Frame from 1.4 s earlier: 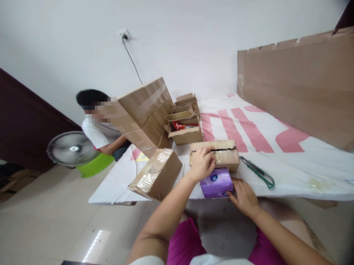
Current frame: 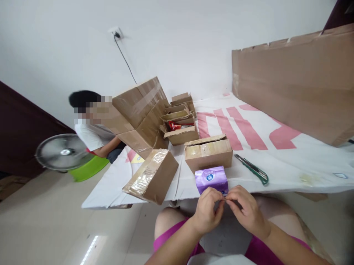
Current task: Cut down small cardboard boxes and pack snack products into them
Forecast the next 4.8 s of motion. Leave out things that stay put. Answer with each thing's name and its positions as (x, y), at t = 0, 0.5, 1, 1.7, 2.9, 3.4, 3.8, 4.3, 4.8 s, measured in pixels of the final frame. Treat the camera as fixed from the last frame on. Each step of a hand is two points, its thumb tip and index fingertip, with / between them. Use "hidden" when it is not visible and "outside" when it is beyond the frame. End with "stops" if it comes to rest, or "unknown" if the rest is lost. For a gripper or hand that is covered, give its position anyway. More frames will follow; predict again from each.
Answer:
purple tissue pack: (211, 179) (211, 179) (211, 179) (210, 178) (193, 153) (191, 152) (186, 149) stops
small cardboard box: (209, 154) (209, 154) (209, 154) (202, 151) (188, 138) (183, 134) stops
left hand: (220, 203)/(225, 201) (216, 203)/(221, 201) (204, 193)/(207, 194) (201, 186)/(199, 174) (187, 160)/(184, 151) (199, 165)/(201, 155) (196, 162)/(190, 150) (199, 163)/(196, 156) (198, 168)/(195, 159)
right hand: (228, 200)/(227, 203) (300, 179)/(297, 181) (310, 179)/(307, 178) (218, 158)/(220, 150) (207, 168)/(206, 164) (207, 168)/(206, 166) stops

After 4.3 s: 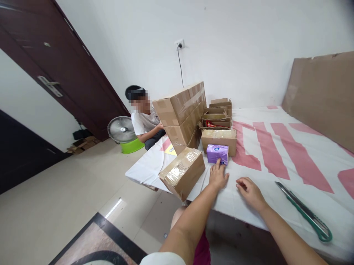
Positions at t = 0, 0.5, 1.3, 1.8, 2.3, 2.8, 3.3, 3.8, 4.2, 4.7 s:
small taped cardboard box: (183, 172) (183, 172) (181, 175) (220, 193) (255, 198) (256, 198) (252, 196) stops
green utility knife: (305, 211) (305, 211) (305, 211) (305, 211) (305, 211) (305, 211) (313, 197) (266, 180) (320, 209) hidden
left hand: (228, 175)/(226, 166) (227, 180)/(226, 170) (180, 193)/(157, 179) (203, 214)/(191, 178) (225, 201)/(220, 171) (222, 185)/(224, 176) stops
right hand: (238, 184)/(237, 184) (237, 183)/(237, 184) (234, 193)/(232, 184) (262, 213)/(267, 195) (299, 227)/(293, 207) (313, 221)/(299, 205) (316, 207)/(320, 201) (276, 189)/(272, 177) (317, 211)/(315, 201) (270, 185)/(270, 176)

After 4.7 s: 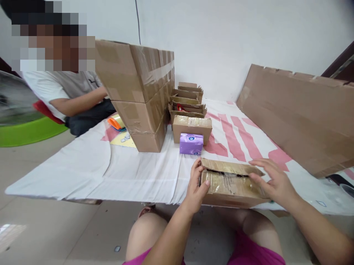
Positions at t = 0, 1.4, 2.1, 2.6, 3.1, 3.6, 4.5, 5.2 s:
small taped cardboard box: (232, 183) (224, 188) (233, 183) (227, 183) (227, 182) (231, 184) (231, 194) (229, 188)
left hand: (209, 180)/(208, 168) (210, 184)/(208, 171) (208, 181)/(207, 168) (209, 178)/(208, 167) (209, 178)/(208, 166) (213, 184)/(208, 170) (214, 190)/(211, 196) (217, 195)/(208, 168)
right hand: (252, 173)/(250, 164) (226, 170)/(229, 171) (252, 160)/(252, 165) (314, 186)/(315, 190) (297, 204)/(294, 203) (287, 193)/(284, 188) (264, 207)/(257, 205) (233, 195)/(231, 162)

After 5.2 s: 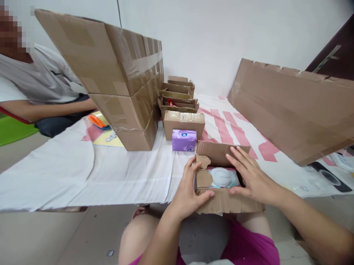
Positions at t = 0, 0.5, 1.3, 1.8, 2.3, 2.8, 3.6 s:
small taped cardboard box: (224, 182) (221, 177) (221, 178) (228, 176) (223, 169) (187, 150) (183, 152)
pastel wet wipes pack: (223, 177) (223, 177) (223, 177) (218, 174) (219, 156) (238, 162) (223, 174)
left hand: (212, 191)/(202, 164) (210, 207)/(191, 155) (207, 209)/(190, 155) (211, 209)/(197, 156) (206, 194)/(189, 153) (173, 172)/(166, 151) (225, 180)/(213, 167)
right hand: (228, 189)/(225, 156) (228, 188)/(220, 166) (204, 199)/(192, 171) (227, 184)/(211, 170) (226, 169)/(218, 147) (238, 173)/(239, 156) (238, 193)/(243, 179)

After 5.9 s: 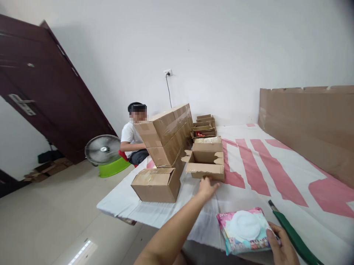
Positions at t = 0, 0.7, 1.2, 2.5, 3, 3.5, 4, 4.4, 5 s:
small taped cardboard box: hidden (205, 162) (201, 159) (198, 152) stops
small sealed cardboard box: (157, 185) (157, 185) (157, 185) (157, 185) (157, 185) (157, 185) (160, 183) (180, 194) (247, 216)
pastel wet wipes pack: (246, 230) (206, 184) (196, 179) (196, 179) (198, 180) (199, 171) stops
right hand: (267, 229)/(265, 224) (262, 231)/(257, 226) (260, 232)/(258, 227) unknown

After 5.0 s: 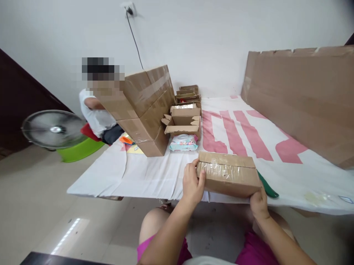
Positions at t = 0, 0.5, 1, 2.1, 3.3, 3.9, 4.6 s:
green utility knife: (268, 187) (268, 187) (270, 155) hidden (220, 154) (225, 154) (250, 158)
left hand: (202, 169)/(198, 159) (202, 179)/(194, 156) (204, 187)/(195, 156) (205, 186)/(196, 155) (204, 182)/(201, 167) (208, 185)/(203, 171) (208, 184)/(204, 170)
right hand: (255, 187)/(250, 176) (261, 181)/(258, 174) (275, 163)/(274, 157) unknown

